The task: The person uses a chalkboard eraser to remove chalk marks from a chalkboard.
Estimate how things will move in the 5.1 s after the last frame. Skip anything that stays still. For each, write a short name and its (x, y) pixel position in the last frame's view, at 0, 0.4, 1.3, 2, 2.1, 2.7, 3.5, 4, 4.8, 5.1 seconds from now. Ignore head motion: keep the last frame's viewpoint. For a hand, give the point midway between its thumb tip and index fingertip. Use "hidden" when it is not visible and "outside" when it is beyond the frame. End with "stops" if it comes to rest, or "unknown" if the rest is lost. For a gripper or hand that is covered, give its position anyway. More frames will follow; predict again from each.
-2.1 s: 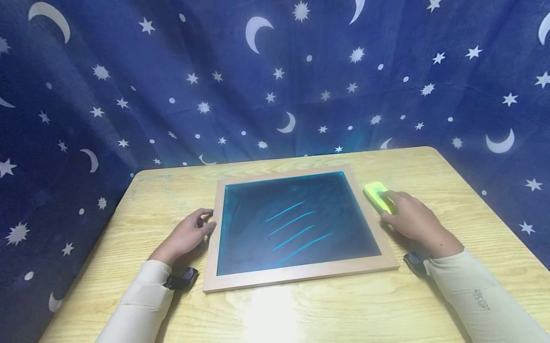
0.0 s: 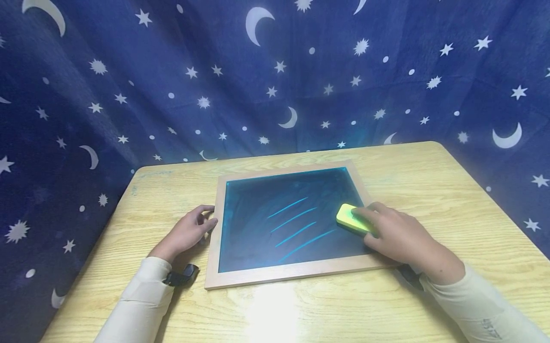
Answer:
yellow chalkboard eraser: (356, 219) (355, 222) (342, 229) (330, 234) (329, 235) (317, 241) (300, 249) (298, 251) (332, 232) (327, 236)
right hand: (364, 223) (364, 226) (352, 235) (338, 240) (337, 241) (325, 244) (307, 257) (306, 260) (341, 241) (337, 244)

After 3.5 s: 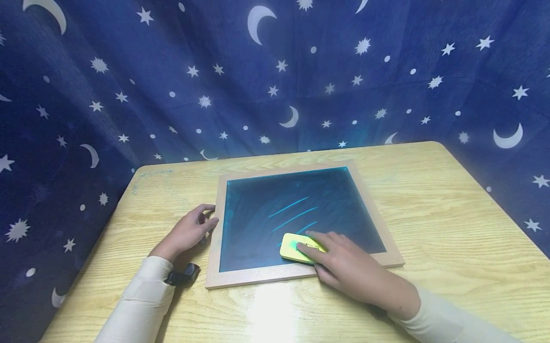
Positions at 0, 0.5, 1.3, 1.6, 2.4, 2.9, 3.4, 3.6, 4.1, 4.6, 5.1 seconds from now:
yellow chalkboard eraser: (302, 249) (299, 250) (333, 232) (329, 235) (298, 250) (328, 239) (339, 236) (326, 239) (295, 251) (316, 242) (341, 232)
right hand: (309, 256) (307, 260) (342, 241) (338, 243) (307, 255) (339, 247) (350, 244) (336, 247) (303, 256) (324, 249) (351, 242)

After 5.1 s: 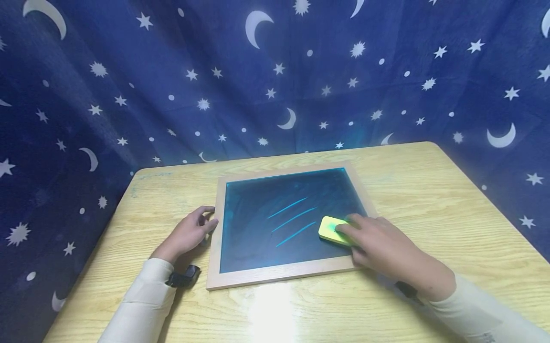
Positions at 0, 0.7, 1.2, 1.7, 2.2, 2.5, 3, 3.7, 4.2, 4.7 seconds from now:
yellow chalkboard eraser: (339, 232) (308, 243) (299, 248) (314, 238) (327, 228) (336, 222) (336, 222) (315, 233) (300, 243) (302, 244)
right hand: (349, 241) (317, 250) (308, 253) (322, 245) (337, 234) (345, 228) (343, 229) (322, 238) (307, 250) (308, 250)

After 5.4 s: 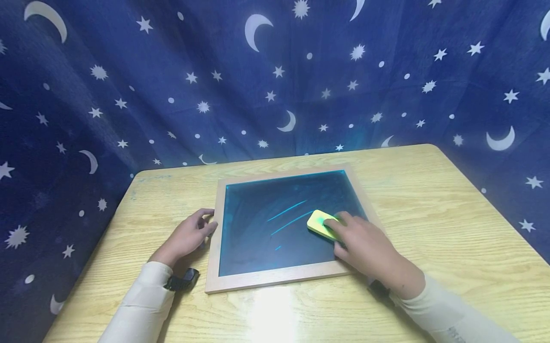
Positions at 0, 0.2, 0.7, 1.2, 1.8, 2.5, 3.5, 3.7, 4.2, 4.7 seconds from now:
yellow chalkboard eraser: (327, 226) (332, 222) (320, 229) (300, 241) (292, 250) (303, 240) (296, 247) (300, 241) (318, 225) (334, 214)
right hand: (334, 233) (340, 230) (326, 236) (307, 248) (297, 256) (309, 245) (301, 256) (305, 249) (323, 232) (337, 221)

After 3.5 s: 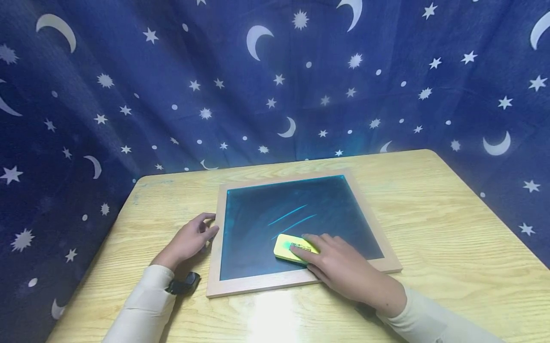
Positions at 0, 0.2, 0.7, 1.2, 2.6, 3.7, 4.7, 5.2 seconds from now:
yellow chalkboard eraser: (296, 250) (300, 244) (318, 228) (333, 217) (291, 249) (322, 217) (302, 230) (285, 250)
right hand: (301, 259) (305, 252) (323, 235) (337, 225) (296, 259) (329, 226) (309, 239) (293, 262)

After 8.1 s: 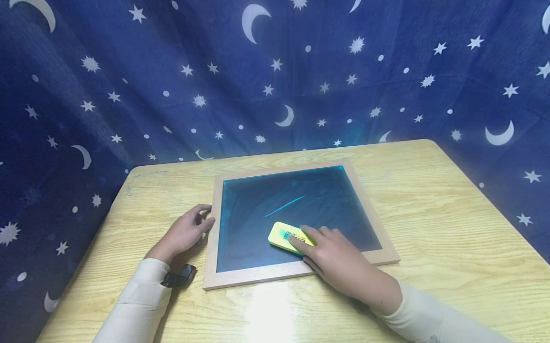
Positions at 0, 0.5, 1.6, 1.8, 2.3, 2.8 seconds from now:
yellow chalkboard eraser: (290, 238) (289, 242) (332, 194) (333, 193) (309, 204) (284, 238)
right hand: (298, 249) (297, 252) (339, 201) (341, 200) (316, 212) (295, 244)

